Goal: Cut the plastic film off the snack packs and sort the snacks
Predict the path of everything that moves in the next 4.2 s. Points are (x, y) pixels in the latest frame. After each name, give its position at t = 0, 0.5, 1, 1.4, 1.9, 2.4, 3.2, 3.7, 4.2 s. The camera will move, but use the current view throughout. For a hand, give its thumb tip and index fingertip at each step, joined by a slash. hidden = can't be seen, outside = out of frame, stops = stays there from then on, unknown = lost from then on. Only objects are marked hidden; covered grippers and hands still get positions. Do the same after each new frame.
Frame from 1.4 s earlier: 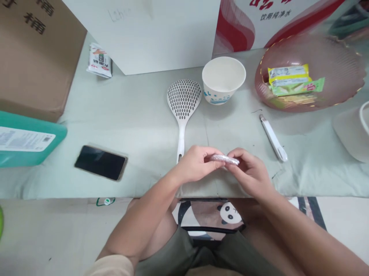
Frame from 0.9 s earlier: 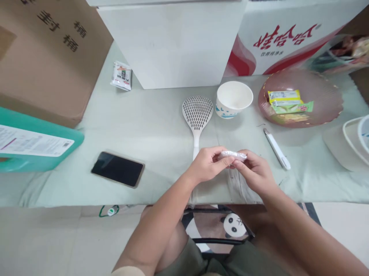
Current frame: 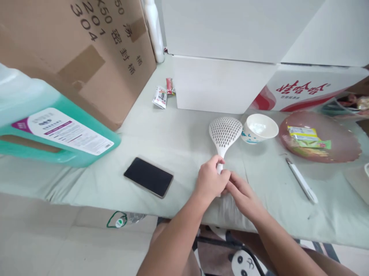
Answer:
white slotted spoon: (223, 144) (150, 104) (158, 102) (162, 101) (177, 140) (220, 163) (258, 188) stops
white utility knife: (302, 181) (302, 181) (302, 181) (302, 181) (302, 181) (302, 181) (302, 181) (295, 172) (294, 178)
white printed snack packet: (160, 97) (160, 101) (159, 104) (159, 107) (169, 146) (172, 147) (179, 153) stops
bundle of colourful snack bars: (170, 86) (170, 86) (173, 102) (175, 114) (177, 129) (196, 146) (201, 135) (243, 162) (245, 165)
clear plastic film sheet: hidden hidden hidden hidden hidden hidden (206, 135) (253, 161) (257, 168)
left hand: (222, 172)/(224, 165) (173, 148)/(173, 138) (163, 147)/(166, 139) (164, 147)/(165, 139) (160, 148)/(153, 138) (186, 151)/(181, 139) (212, 148)/(212, 141) (249, 161)/(237, 151) (256, 156)/(245, 156)
right hand: (222, 179)/(218, 181) (174, 136)/(173, 141) unknown

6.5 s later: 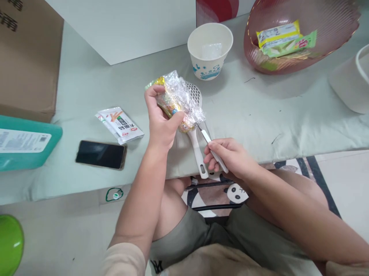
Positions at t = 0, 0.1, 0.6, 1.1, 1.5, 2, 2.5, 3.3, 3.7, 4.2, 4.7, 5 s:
white utility knife: (212, 150) (214, 151) (261, 109) (265, 115) stops
bundle of colourful snack bars: (175, 100) (175, 101) (206, 121) (201, 116) (189, 121) (203, 134) (203, 135) (217, 126) (227, 126) (235, 124) (235, 126) (218, 135)
clear plastic film sheet: (180, 98) (179, 99) (212, 122) (205, 116) (193, 135) (203, 152) (203, 152) (225, 119) (225, 131) (213, 127) (212, 137) (188, 120)
left hand: (188, 111)/(165, 90) (178, 103)/(158, 89) (209, 118)/(206, 105) (200, 111)/(195, 96) (188, 106)/(174, 87) (215, 141)/(206, 100) (212, 136)/(205, 99) (218, 127)/(212, 95) (222, 125)/(213, 135) (174, 103)/(170, 118) (173, 82)/(180, 105) (138, 68)/(168, 86)
right hand: (200, 146)/(205, 156) (203, 144)/(206, 156) (245, 110)/(249, 99) (215, 139)/(213, 141) (220, 137)/(223, 136) (222, 127)/(223, 133) (225, 125)/(223, 131) (214, 128)/(221, 118) (221, 124)/(236, 120) (244, 114)/(247, 114) (245, 113)/(228, 115) (239, 110)/(213, 121)

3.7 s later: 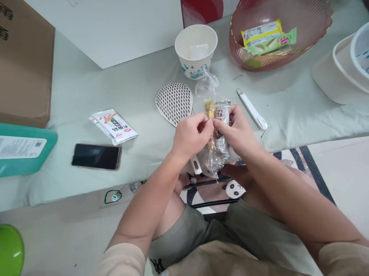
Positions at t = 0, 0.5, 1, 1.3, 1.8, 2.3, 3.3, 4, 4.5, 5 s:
bundle of colourful snack bars: (218, 123) (226, 120) (226, 122) (210, 132) (213, 130) (212, 133) (273, 33) (273, 33) (273, 33) hidden
clear plastic film sheet: (213, 126) (202, 124) (201, 133) (175, 117) (123, 113) (83, 122) (137, 112) (215, 184) (230, 190) (228, 211)
left hand: (210, 121)/(202, 131) (163, 102)/(160, 117) (159, 82)/(168, 104) (123, 70)/(150, 86) outside/(39, 54) outside/(65, 78) (80, 43)/(104, 75) (186, 113)/(194, 142) (229, 212)/(223, 191) (186, 196)/(190, 202)
right hand: (210, 120)/(224, 116) (230, 109)/(234, 109) (231, 109)/(216, 111) (226, 106)/(202, 118) (221, 114)/(206, 120) (220, 119)/(204, 118) (263, 30)/outside (244, 178)/(227, 178) (249, 189)/(234, 184) (271, 200)/(255, 199)

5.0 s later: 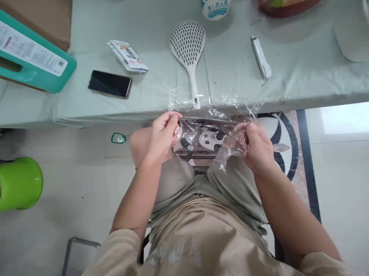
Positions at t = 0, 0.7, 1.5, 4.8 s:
clear plastic film sheet: (210, 130) (190, 128) (186, 132) (199, 135)
left hand: (178, 113)/(181, 119) (157, 103)/(159, 114) (145, 114)/(148, 125) (149, 102)/(154, 113)
right hand: (247, 118)/(236, 129) (221, 136)/(224, 140) (235, 126)/(239, 130) (244, 128)/(243, 136)

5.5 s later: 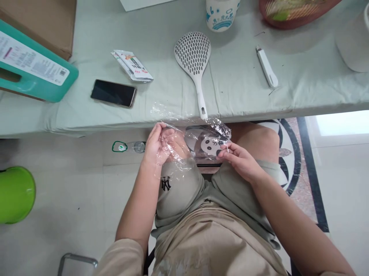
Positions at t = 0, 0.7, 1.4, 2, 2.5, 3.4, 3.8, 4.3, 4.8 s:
clear plastic film sheet: (190, 143) (208, 141) (213, 167) (209, 143) (213, 149) (212, 151) (216, 151) (203, 154) (209, 160)
left hand: (161, 123)/(164, 126) (175, 152)/(167, 131) (159, 148)/(157, 150) (170, 129)/(173, 132) (180, 137)/(180, 144) (182, 144)/(180, 136) (182, 145)/(178, 143) (179, 139)/(173, 139) (207, 136)/(198, 109)
right hand: (224, 152)/(224, 148) (239, 156)/(249, 132) (267, 152)/(268, 156) (241, 144)/(240, 145) (242, 148)/(236, 144) (242, 154)/(245, 153) (247, 149)/(250, 150) (243, 179)/(233, 178) (203, 164)/(198, 164)

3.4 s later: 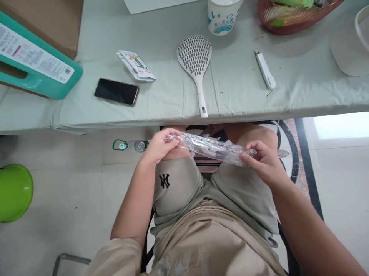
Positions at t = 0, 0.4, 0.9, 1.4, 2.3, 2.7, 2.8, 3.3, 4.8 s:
clear plastic film sheet: (211, 149) (215, 149) (203, 151) (209, 157) (243, 178) (229, 166) (227, 171) (226, 167) (234, 171)
left hand: (182, 141)/(180, 134) (182, 142)/(178, 140) (180, 136)/(174, 136) (207, 133)/(199, 107) (224, 167)/(230, 164) (218, 189)/(217, 195) (222, 198)/(221, 204) (237, 156)/(239, 169) (235, 173)/(238, 179)
right hand: (240, 152)/(243, 151) (245, 147)/(248, 148) (241, 175)/(232, 175) (203, 160)/(197, 161) (260, 203)/(239, 200) (240, 148)/(229, 138) (234, 150)/(224, 142) (235, 169)/(231, 183) (229, 170)/(236, 188)

